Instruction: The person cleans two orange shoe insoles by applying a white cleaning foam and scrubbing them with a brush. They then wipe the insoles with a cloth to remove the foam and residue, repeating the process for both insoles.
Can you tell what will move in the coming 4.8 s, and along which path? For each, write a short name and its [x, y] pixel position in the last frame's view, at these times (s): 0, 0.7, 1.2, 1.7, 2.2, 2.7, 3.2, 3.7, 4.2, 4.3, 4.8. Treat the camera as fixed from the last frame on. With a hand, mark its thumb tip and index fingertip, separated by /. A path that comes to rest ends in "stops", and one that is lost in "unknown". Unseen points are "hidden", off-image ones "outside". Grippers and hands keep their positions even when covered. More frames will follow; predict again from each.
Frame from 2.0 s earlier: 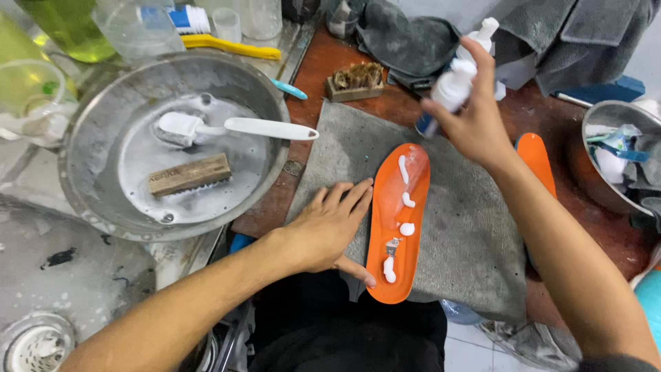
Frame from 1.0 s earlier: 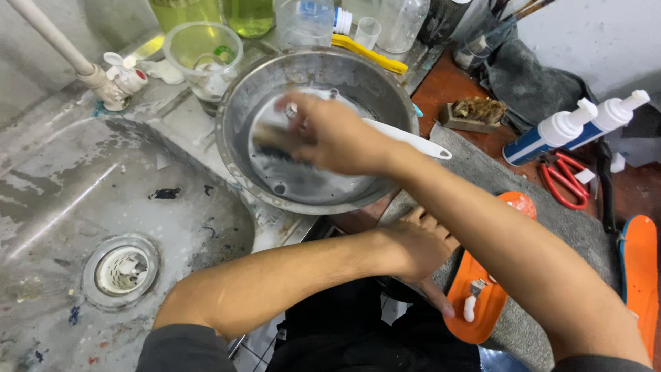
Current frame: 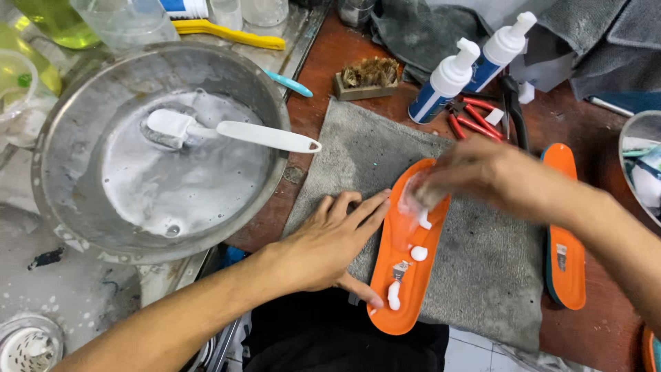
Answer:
wooden scrub brush with dark bristles: [429, 192] [409, 205] [454, 201] [422, 195] [395, 220] [446, 202] [441, 155] [413, 200] [430, 217] [433, 239] [425, 224]
left hand: [377, 317]/[387, 210] [387, 345]/[365, 227] [394, 350]/[380, 246] [389, 343]/[381, 250] [390, 339]/[382, 246] [388, 337]/[383, 250] [391, 329]/[380, 248] [387, 332]/[392, 264] [386, 331]/[393, 265] [385, 332]/[389, 267] [386, 330]/[387, 266]
right hand: [449, 201]/[421, 193] [440, 200]/[396, 204] [484, 206]/[445, 193] [456, 187]/[411, 193] [431, 218]/[381, 216] [468, 210]/[432, 224] [465, 159]/[432, 150] [438, 201]/[400, 207] [454, 219]/[420, 217] [458, 236]/[423, 236] [453, 229]/[419, 227]

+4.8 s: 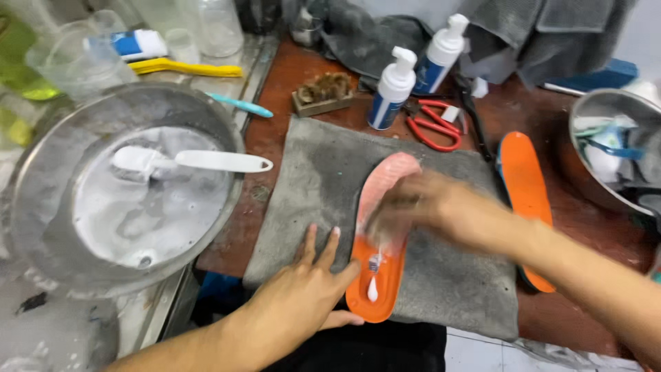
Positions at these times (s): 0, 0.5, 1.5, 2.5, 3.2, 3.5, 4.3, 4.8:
wooden scrub brush with dark bristles: [384, 223] [394, 160] [126, 238] [347, 61] [527, 101] [536, 86] [454, 135] [420, 184]
orange insole: [382, 238] [382, 238] [382, 238] [388, 231] [357, 233] [379, 188] [369, 205] [383, 246]
left hand: [361, 331]/[356, 269] [363, 329]/[359, 262] [369, 324]/[365, 282] [378, 212]/[412, 182] [346, 140]/[374, 135] [300, 185]/[319, 141] [309, 256]/[334, 226] [348, 326]/[370, 303]
right hand: [409, 224]/[377, 227] [423, 163]/[385, 165] [163, 245]/[142, 233] [354, 81]/[351, 20] [532, 119]/[534, 81] [537, 112]/[538, 66] [457, 164]/[453, 120] [441, 193]/[415, 175]

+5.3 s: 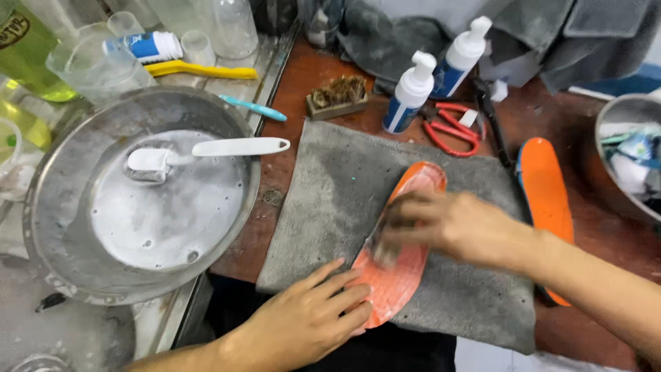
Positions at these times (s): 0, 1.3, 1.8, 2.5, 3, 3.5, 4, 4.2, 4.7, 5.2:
wooden scrub brush with dark bristles: [388, 242] [421, 199] [377, 248] [418, 213] [375, 254] [415, 181] [417, 239] [396, 293] [420, 168] [415, 231]
left hand: [362, 327]/[363, 315] [336, 322]/[366, 312] [344, 316]/[359, 314] [345, 313]/[361, 314] [355, 321]/[360, 315] [349, 324]/[360, 318] [330, 319]/[358, 316] [337, 320]/[364, 310] [339, 328]/[361, 316] [333, 320]/[359, 315]
right hand: [409, 246]/[381, 240] [440, 205]/[414, 213] [411, 244]/[368, 246] [450, 214]/[409, 223] [399, 246]/[364, 251] [430, 191]/[406, 200] [435, 242]/[408, 260] [414, 293]/[378, 288] [449, 171]/[420, 163] [433, 244]/[409, 252]

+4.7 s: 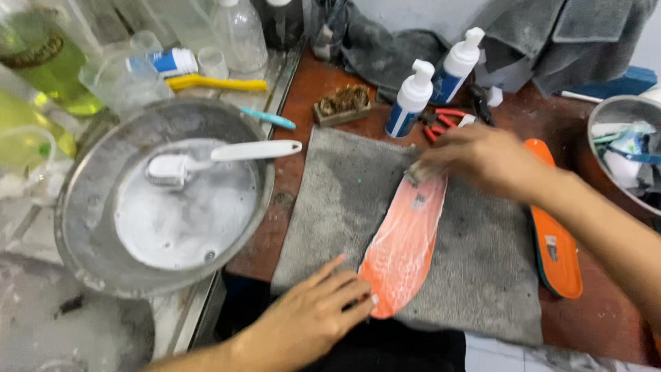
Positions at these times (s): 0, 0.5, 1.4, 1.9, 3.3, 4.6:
wooden scrub brush with dark bristles: [423, 170] [420, 228] [430, 171] [405, 218] [407, 276] [397, 269]
left hand: [350, 321]/[371, 309] [344, 314]/[369, 309] [354, 316]/[376, 309] [351, 320]/[378, 310] [351, 311]/[376, 306] [355, 314]/[383, 302]
right hand: [450, 173]/[423, 166] [437, 240]/[415, 249] [447, 174]/[421, 177] [426, 220]/[394, 222] [418, 269]/[395, 274] [406, 266]/[378, 266]

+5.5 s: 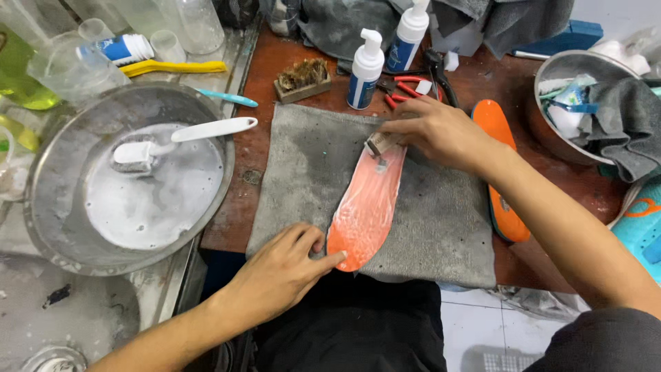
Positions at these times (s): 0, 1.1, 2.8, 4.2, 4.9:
wooden scrub brush with dark bristles: [383, 142] [389, 126] hidden [450, 122] [450, 122]
dark grey wiping cloth: [626, 124] [626, 124] [439, 190] [394, 146] [386, 149]
left hand: [326, 271]/[341, 260] [317, 275]/[342, 261] [401, 273]/[403, 229] [411, 155]/[402, 152] [413, 160]/[404, 143]
right hand: [403, 141]/[381, 134] [414, 136]/[390, 118] [449, 299]/[401, 270] [418, 161]/[409, 145] [435, 144]/[414, 124]

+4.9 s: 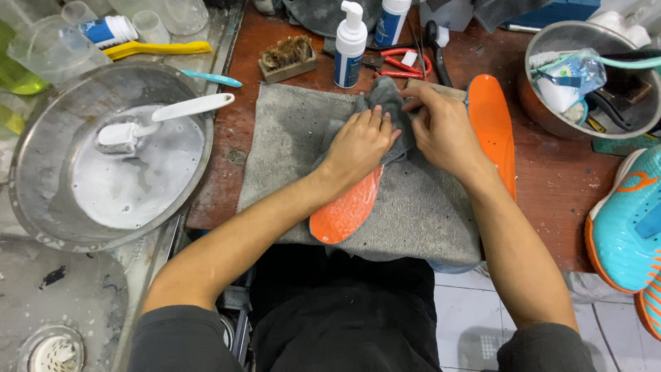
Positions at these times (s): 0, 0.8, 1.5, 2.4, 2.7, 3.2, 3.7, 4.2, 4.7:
dark grey wiping cloth: [372, 126] [371, 134] [359, 170] [319, 240] [313, 161] [358, 135] [340, 188] [335, 163] [321, 250]
left hand: [399, 137]/[390, 120] [401, 148]/[392, 137] [386, 202]/[386, 167] [311, 267]/[337, 253] [317, 184]/[327, 150] [361, 140]/[353, 119] [349, 197]/[341, 169] [324, 194]/[336, 157] [308, 258]/[331, 240]
right hand: [420, 119]/[398, 99] [419, 112]/[400, 98] [403, 120]/[392, 92] [387, 133]/[378, 106] [387, 135]/[380, 109] [392, 138]/[389, 95] [385, 140]/[388, 100] stops

